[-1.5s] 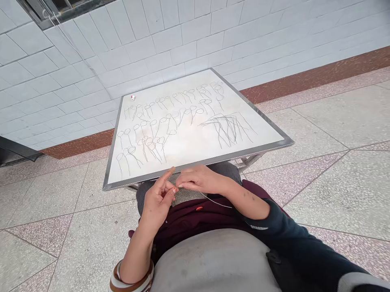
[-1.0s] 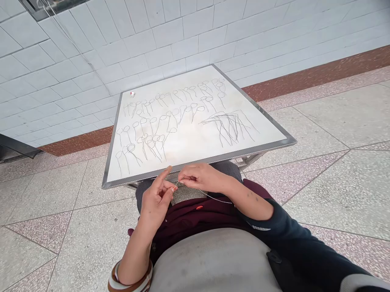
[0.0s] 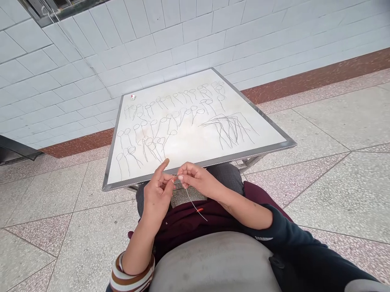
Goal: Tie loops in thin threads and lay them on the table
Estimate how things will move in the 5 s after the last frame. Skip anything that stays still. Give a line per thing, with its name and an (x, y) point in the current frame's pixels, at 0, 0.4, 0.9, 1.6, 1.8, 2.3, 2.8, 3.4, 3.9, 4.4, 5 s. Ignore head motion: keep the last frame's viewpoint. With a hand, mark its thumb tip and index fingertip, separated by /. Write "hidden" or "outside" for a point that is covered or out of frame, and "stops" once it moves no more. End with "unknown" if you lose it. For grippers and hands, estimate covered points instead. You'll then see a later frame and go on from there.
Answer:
thin dark thread: (188, 195) (187, 188) (190, 190) (181, 189) (178, 188) (176, 187) (176, 188) (177, 188) (175, 179) (181, 156) (176, 171)
left hand: (174, 180)/(168, 161) (174, 178)/(166, 160) (174, 180)/(167, 163) (173, 181)/(166, 164) (172, 181)/(165, 164) (169, 181)/(162, 165) (168, 180)/(160, 164) (169, 181)/(162, 166) (165, 175)/(159, 161) (150, 174)/(146, 163) (157, 172)/(152, 162)
right hand: (178, 177)/(179, 177) (178, 178)/(179, 178) (180, 183)/(182, 184) (177, 187)/(176, 190) (179, 187)/(175, 192) (181, 191)/(176, 194) (180, 192)/(178, 196) (183, 192)/(183, 197) (180, 181)/(180, 185) (189, 165)/(188, 167) (185, 172)/(185, 174)

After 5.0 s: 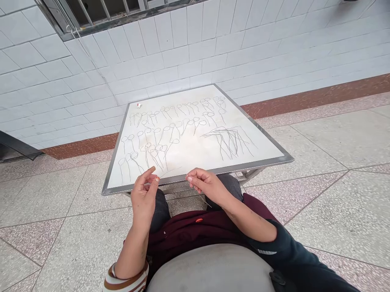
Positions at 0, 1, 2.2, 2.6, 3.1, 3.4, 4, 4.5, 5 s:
thin dark thread: (178, 178) (178, 180) (181, 183) (181, 183) (179, 182) (182, 174) (189, 183) (192, 188) (184, 192)
left hand: (160, 177)/(155, 167) (174, 183)/(174, 168) (175, 186)/(177, 171) (175, 186)/(177, 171) (174, 183)/(171, 168) (167, 181)/(162, 170) (192, 191)/(199, 195) (194, 197)/(202, 202) (193, 195)/(190, 183)
right hand: (187, 179)/(187, 181) (183, 179)/(179, 179) (185, 181)/(183, 186) (185, 181)/(183, 185) (181, 183)/(180, 183) (187, 172)/(188, 173) (186, 173)/(190, 176) (187, 171)/(187, 174) (179, 184)/(176, 182)

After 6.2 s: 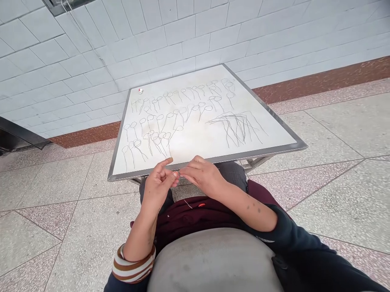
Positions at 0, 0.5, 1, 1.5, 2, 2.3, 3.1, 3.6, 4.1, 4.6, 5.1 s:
thin dark thread: (179, 178) (177, 180) (174, 180) (172, 175) (174, 182) (174, 181) (176, 181) (192, 146) (224, 124) (220, 123) hidden
left hand: (177, 172)/(173, 160) (179, 176)/(175, 161) (174, 180)/(173, 166) (164, 178)/(162, 166) (173, 181)/(169, 166) (173, 180)/(169, 165) (176, 182)/(175, 169) (166, 164)/(158, 152) (177, 177)/(176, 171) (178, 178)/(179, 172) (177, 180)/(179, 172)
right hand: (183, 174)/(181, 177) (184, 176)/(179, 178) (189, 176)/(186, 178) (205, 162)/(202, 165) (182, 179)/(182, 180) (184, 179)/(182, 181) (183, 183)/(180, 186) (204, 156)/(200, 157) (228, 134)/(227, 135) (221, 128)/(222, 128) (174, 140)/(171, 139)

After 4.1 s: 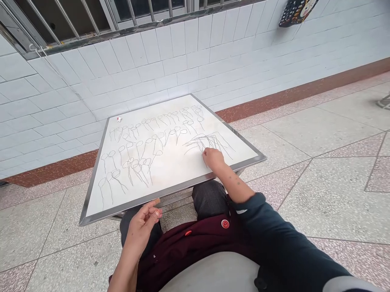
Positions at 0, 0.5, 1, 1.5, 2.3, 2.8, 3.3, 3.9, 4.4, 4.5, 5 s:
thin looped thread: (150, 168) (150, 168) (150, 168) (150, 169) (168, 165) (157, 196) (164, 198) (166, 204) (166, 204) (165, 204) (165, 208)
left hand: (159, 210)/(159, 202) (161, 210)/(162, 202) (160, 212)/(162, 202) (158, 193)/(157, 180) (155, 192)/(154, 183) (156, 188)/(156, 182) (165, 198)/(156, 186) (167, 204)/(160, 191) (162, 208)/(160, 193) (161, 209)/(160, 193) (163, 215)/(157, 191)
right hand: (205, 155)/(204, 156) (198, 151)/(198, 150) (156, 166)/(153, 166) (155, 168)/(152, 167) (176, 170)/(175, 171) (165, 204)/(169, 206) (168, 192)/(167, 191) (171, 197)/(169, 198) (169, 196)/(169, 200) (169, 196)/(169, 200) (168, 201)/(169, 205)

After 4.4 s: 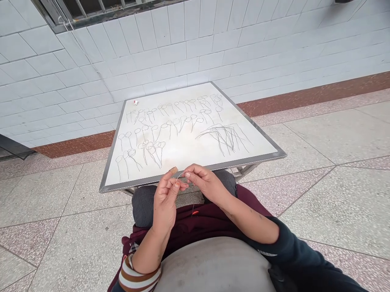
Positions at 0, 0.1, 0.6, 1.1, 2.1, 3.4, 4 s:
thin looped thread: (185, 177) (184, 177) (186, 179) (184, 185) (182, 185) (188, 177) (183, 190)
left hand: (178, 183)/(176, 170) (177, 184)/(176, 170) (179, 187)/(174, 168) (180, 196)/(177, 175) (177, 194)/(176, 176) (163, 198)/(164, 181) (180, 190)/(177, 172)
right hand: (185, 173)/(184, 177) (185, 174)/(184, 178) (185, 177)/(183, 182) (188, 181)/(185, 186) (185, 184)/(182, 189) (192, 179)/(188, 182) (183, 193)/(181, 190)

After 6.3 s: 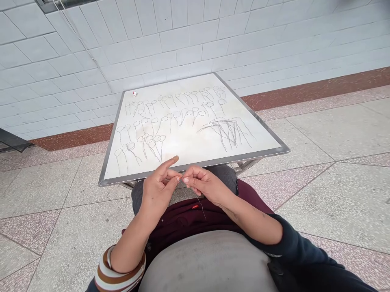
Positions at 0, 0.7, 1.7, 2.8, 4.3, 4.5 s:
thin looped thread: (193, 187) (193, 176) (195, 188) (189, 183) (180, 179) (180, 180)
left hand: (180, 177)/(178, 159) (171, 162)/(171, 154) (182, 175)/(187, 158) (175, 168)/(184, 155) (165, 161)/(170, 149) (164, 161)/(168, 149)
right hand: (184, 179)/(186, 182) (188, 172)/(191, 175) (185, 177)/(188, 180) (184, 177)/(185, 182) (185, 185)/(186, 189) (186, 185)/(186, 190)

